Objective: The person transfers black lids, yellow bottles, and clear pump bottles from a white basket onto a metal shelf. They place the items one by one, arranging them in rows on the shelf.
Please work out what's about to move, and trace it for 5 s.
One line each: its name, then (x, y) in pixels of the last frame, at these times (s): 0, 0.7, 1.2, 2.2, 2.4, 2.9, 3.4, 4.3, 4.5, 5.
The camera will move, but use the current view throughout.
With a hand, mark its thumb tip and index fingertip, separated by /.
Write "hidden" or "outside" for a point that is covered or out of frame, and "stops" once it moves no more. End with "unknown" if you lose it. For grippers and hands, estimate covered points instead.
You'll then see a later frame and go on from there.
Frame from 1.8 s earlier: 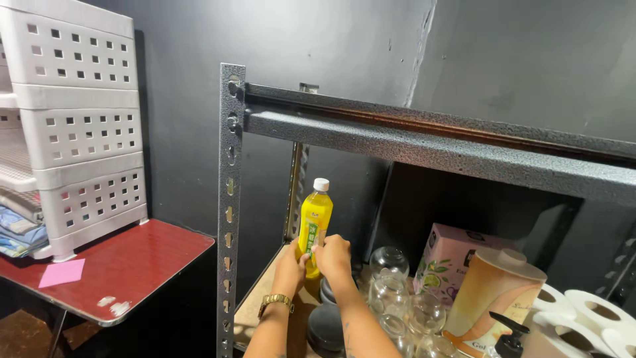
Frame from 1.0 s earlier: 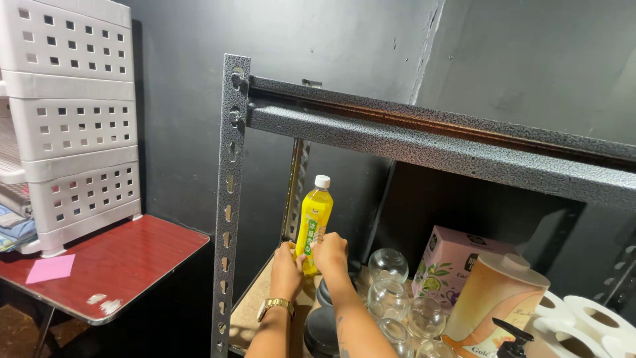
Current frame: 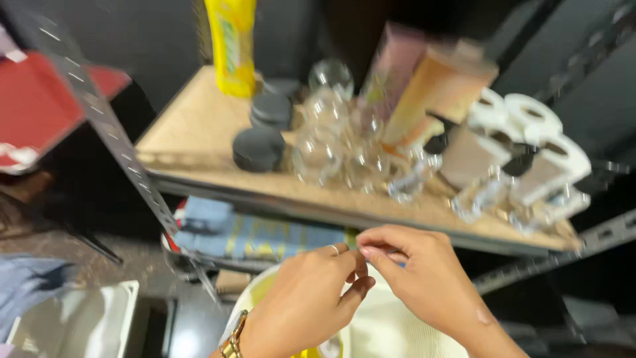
yellow drink bottle: hidden (377, 356) (397, 344) (312, 245) (242, 179) (179, 109) (201, 83) (220, 51) (218, 49) (214, 44)
left hand: (365, 282)/(354, 279) outside/(374, 344) outside/(404, 297) (299, 285)/(270, 220) (231, 222)/(200, 152) (171, 135)/(154, 88) (184, 134)/(174, 68) (203, 100)/(193, 31) (203, 100)/(194, 31) (221, 118)/(213, 95)
right hand: (367, 252)/(356, 248) outside/(362, 352) outside/(383, 342) (326, 272)/(324, 232) (260, 201)/(259, 194) (187, 117)/(200, 73) (215, 119)/(221, 116) (228, 86)/(237, 90) (227, 85)/(236, 92) (234, 100)/(241, 117)

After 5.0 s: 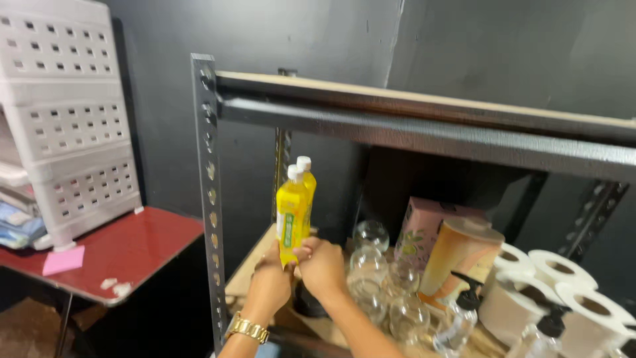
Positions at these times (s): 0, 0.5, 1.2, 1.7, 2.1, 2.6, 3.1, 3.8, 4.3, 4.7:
yellow drink bottle: outside outside outside outside outside outside outside (285, 291) (269, 268) (274, 256)
left hand: (288, 263)/(284, 246) outside outside outside outside outside outside (266, 315)/(274, 258) (257, 287)/(249, 247) (257, 283)/(258, 247)
right hand: (299, 251)/(303, 263) outside outside outside outside outside outside (276, 314)/(303, 254) (260, 279)/(292, 239) (269, 270)/(279, 266)

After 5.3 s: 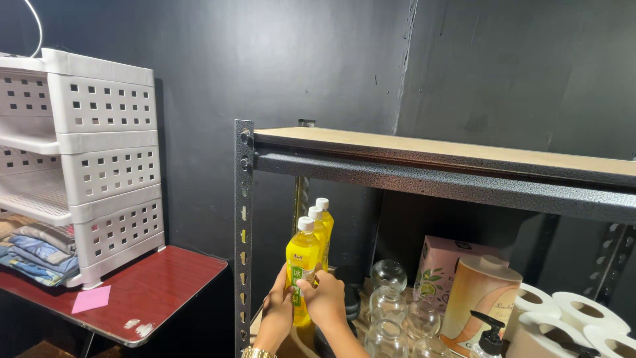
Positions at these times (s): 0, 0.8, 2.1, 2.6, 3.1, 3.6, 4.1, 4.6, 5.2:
yellow drink bottle: hidden hidden outside outside outside outside (300, 299) (291, 292) (286, 294)
left hand: (289, 291)/(290, 262) (296, 306)/(277, 277) outside outside outside outside (285, 315)/(292, 284) (284, 328)/(274, 303) (278, 327)/(269, 306)
right hand: (300, 281)/(306, 284) (313, 287)/(314, 272) outside outside outside outside (304, 313)/(307, 303) (295, 344)/(304, 311) (291, 355)/(303, 316)

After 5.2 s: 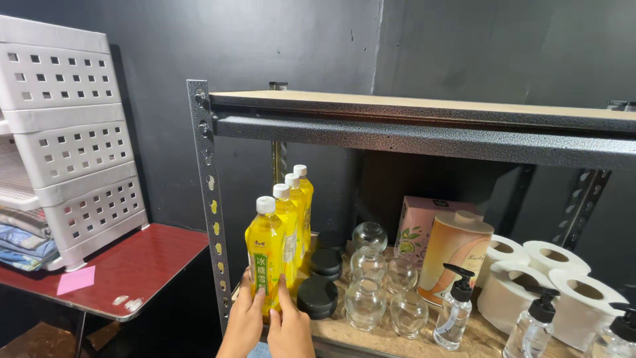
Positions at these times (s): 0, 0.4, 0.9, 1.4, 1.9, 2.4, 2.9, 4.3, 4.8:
left hand: (260, 286)/(251, 268) (259, 285)/(250, 266) (272, 327)/(257, 298) outside outside outside outside outside outside
right hand: (274, 309)/(284, 274) (272, 309)/(283, 274) (301, 325)/(298, 298) outside outside outside outside outside outside

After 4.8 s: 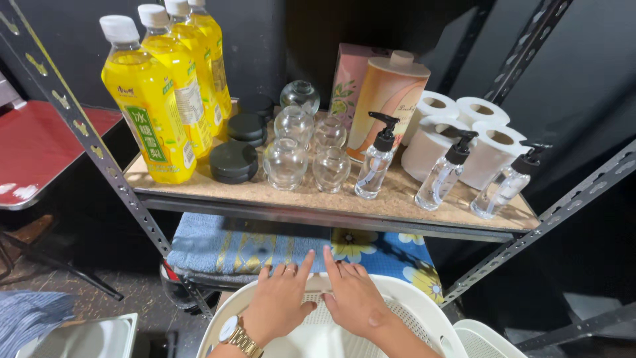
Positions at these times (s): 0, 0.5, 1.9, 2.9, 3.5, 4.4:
left hand: (316, 305)/(311, 253) (319, 298)/(296, 255) (362, 319)/(375, 254) (326, 318)/(322, 264) (348, 321)/(335, 259) (510, 214)/(495, 171)
right hand: (323, 297)/(326, 249) (324, 295)/(329, 261) (384, 330)/(390, 270) (338, 289)/(352, 239) (360, 266)/(362, 235) (501, 205)/(530, 173)

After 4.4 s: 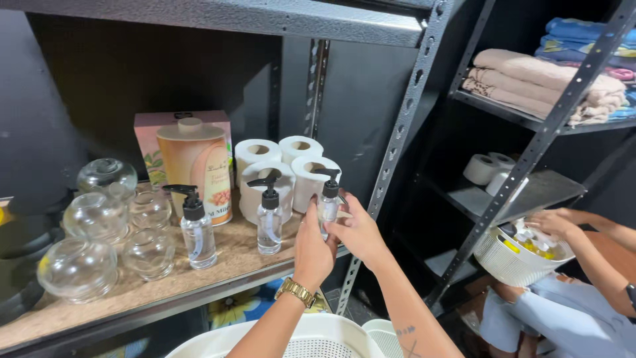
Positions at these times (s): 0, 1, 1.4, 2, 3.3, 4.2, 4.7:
clear pump bottle: (329, 207) outside outside outside hidden outside outside
clear pump bottle: (269, 222) (269, 222) (269, 222) (269, 222) (269, 215) (286, 260) outside
left hand: (333, 230)/(313, 197) outside outside outside (277, 236)/(254, 203) (291, 283)/(281, 248) outside
right hand: (322, 226)/(338, 191) outside outside outside (251, 214)/(279, 183) (280, 271)/(286, 261) outside

